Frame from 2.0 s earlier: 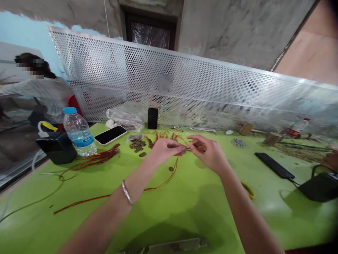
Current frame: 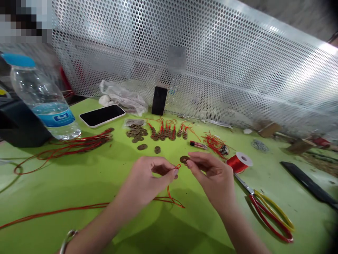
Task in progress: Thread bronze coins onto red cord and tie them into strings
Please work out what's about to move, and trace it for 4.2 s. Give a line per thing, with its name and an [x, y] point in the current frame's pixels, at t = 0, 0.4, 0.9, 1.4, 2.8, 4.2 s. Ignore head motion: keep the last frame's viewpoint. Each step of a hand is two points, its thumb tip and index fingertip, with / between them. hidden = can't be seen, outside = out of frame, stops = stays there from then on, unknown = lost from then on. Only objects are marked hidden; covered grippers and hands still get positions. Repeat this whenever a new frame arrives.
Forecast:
bronze coin: [184, 159] [178, 165] [183, 166] [182, 166] [181, 173] [184, 175]
left hand: [177, 171]/[178, 177] [177, 173]/[177, 179] [175, 171]/[179, 167] [176, 176]/[182, 169] [184, 175]/[184, 178] [188, 180]/[186, 181]
right hand: [188, 164]/[187, 158] [186, 171]/[181, 169] [183, 169]/[186, 165] [182, 169]/[185, 166] [196, 164]/[196, 160] [184, 171]/[185, 175]

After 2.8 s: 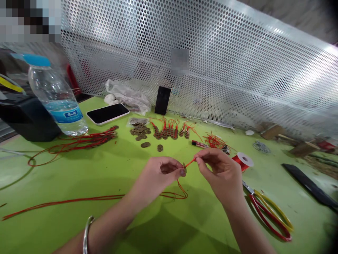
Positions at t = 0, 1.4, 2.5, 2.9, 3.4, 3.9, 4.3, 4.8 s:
bronze coin: [183, 169] [186, 172] [184, 166] [185, 166] [209, 146] [200, 159] [203, 157] [201, 150]
left hand: [185, 172]/[185, 174] [190, 175]/[187, 177] [185, 168]/[184, 172] [188, 171]/[187, 171] [180, 161]/[177, 163] [181, 162]/[179, 163] [176, 162]/[179, 163] [182, 164]/[180, 165]
right hand: [197, 162]/[198, 157] [186, 168]/[187, 171] [188, 167]/[189, 167] [185, 171]/[187, 168] [211, 147]/[214, 150] [199, 157]/[198, 159] [203, 156]/[203, 158] [201, 153]/[202, 152]

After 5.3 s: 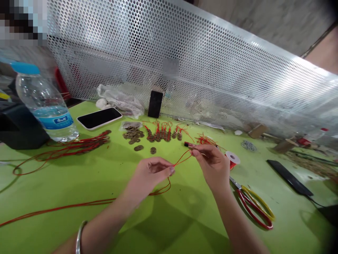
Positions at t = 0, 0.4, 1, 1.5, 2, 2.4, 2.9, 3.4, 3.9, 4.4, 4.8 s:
bronze coin: [192, 150] [194, 160] [191, 166] [190, 156] [181, 160] [185, 158] [185, 159] [179, 161] [177, 164] [175, 161] [174, 162]
left hand: [177, 171]/[175, 171] [186, 183]/[185, 174] [195, 175]/[194, 169] [188, 170]/[185, 173] [175, 172]/[178, 176] [174, 169]/[178, 160] [175, 171]/[181, 163] [173, 167]/[176, 167] [171, 167]/[175, 170] [170, 166]/[173, 168] [168, 163]/[172, 165]
right hand: [194, 152]/[195, 150] [197, 163]/[198, 162] [191, 167]/[190, 168] [191, 161]/[193, 159] [181, 163]/[183, 162] [183, 160]/[187, 162] [182, 161]/[187, 164] [179, 163]/[181, 165] [176, 164]/[177, 163] [179, 164]/[175, 159] [180, 163]/[174, 160]

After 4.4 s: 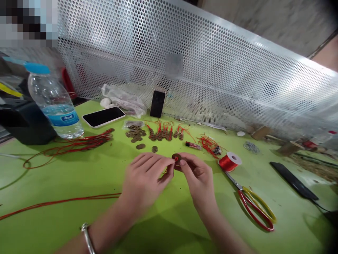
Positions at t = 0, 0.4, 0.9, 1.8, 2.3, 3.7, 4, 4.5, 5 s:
bronze coin: [176, 159] [175, 159] [175, 162] [174, 162] [174, 162] [181, 170] [179, 167] [178, 165] [177, 165]
left hand: [171, 164]/[174, 165] [169, 160]/[173, 163] [169, 161]/[172, 165] [169, 163]/[171, 166] [168, 164]/[172, 166] [180, 172]/[181, 175] [179, 170]/[179, 172] [182, 168]/[179, 169] [179, 166]/[177, 167]
right hand: [180, 161]/[176, 157] [180, 161]/[175, 158] [176, 164]/[173, 159] [178, 162]/[172, 159] [175, 164]/[174, 163] [216, 145]/[217, 146] [210, 144]/[211, 144] [191, 162]/[186, 163] [186, 156]/[177, 158]

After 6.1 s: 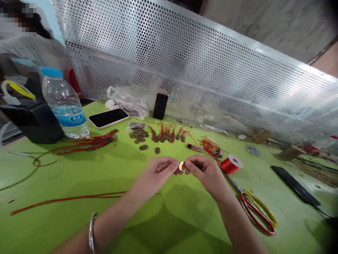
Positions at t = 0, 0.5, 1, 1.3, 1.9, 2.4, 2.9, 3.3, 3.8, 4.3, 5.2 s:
long doubled red cord: [115, 194] [118, 194] [116, 193] [116, 193] [112, 193] [117, 187] [117, 187] [116, 187] [115, 187] [115, 188] [112, 189]
bronze coin: [182, 166] [178, 161] [183, 164] [178, 167] [178, 171] [178, 166] [179, 164] [178, 164] [175, 163] [174, 164] [168, 159]
left hand: [185, 168]/[186, 170] [180, 163]/[178, 166] [186, 167]/[185, 166] [184, 168]/[181, 168] [187, 175]/[182, 174] [178, 164]/[178, 161] [178, 165]/[177, 167] [178, 164]/[177, 167] [176, 162]/[175, 164] [176, 163]/[174, 166] [172, 160]/[169, 162]
right hand: [184, 163]/[182, 168] [181, 162]/[180, 167] [185, 163]/[184, 168] [181, 166]/[181, 171] [180, 169]/[179, 171] [182, 164]/[181, 168] [180, 164]/[179, 168] [178, 164]/[178, 168] [184, 159]/[182, 156] [181, 166]/[182, 161] [192, 158]/[185, 153]

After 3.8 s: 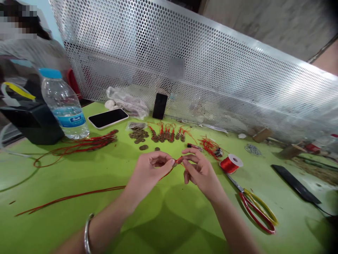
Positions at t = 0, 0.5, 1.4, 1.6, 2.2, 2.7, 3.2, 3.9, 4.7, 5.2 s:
long doubled red cord: [115, 188] [115, 188] [112, 189] [112, 189] [111, 189] [108, 189] [107, 190] [113, 189] [118, 184] [116, 184]
bronze coin: [175, 163] [174, 163] [168, 159] [169, 161] [169, 160] [169, 160] [168, 161] [172, 165] [178, 163] [177, 164]
left hand: [176, 162]/[175, 164] [175, 163]/[174, 165] [172, 160]/[169, 162] [173, 161]/[169, 164] [171, 161]/[169, 165] [171, 159]/[169, 162] [170, 159]/[168, 162] [172, 164]/[170, 169] [180, 164]/[180, 164] [178, 164]/[177, 167]
right hand: [183, 158]/[182, 156] [181, 165]/[182, 161] [192, 157]/[184, 153] [193, 157]/[187, 154] [200, 157]/[193, 154] [195, 158]/[190, 153] [175, 173]/[177, 159] [174, 168]/[169, 171] [181, 162]/[175, 165] [180, 164]/[174, 168]

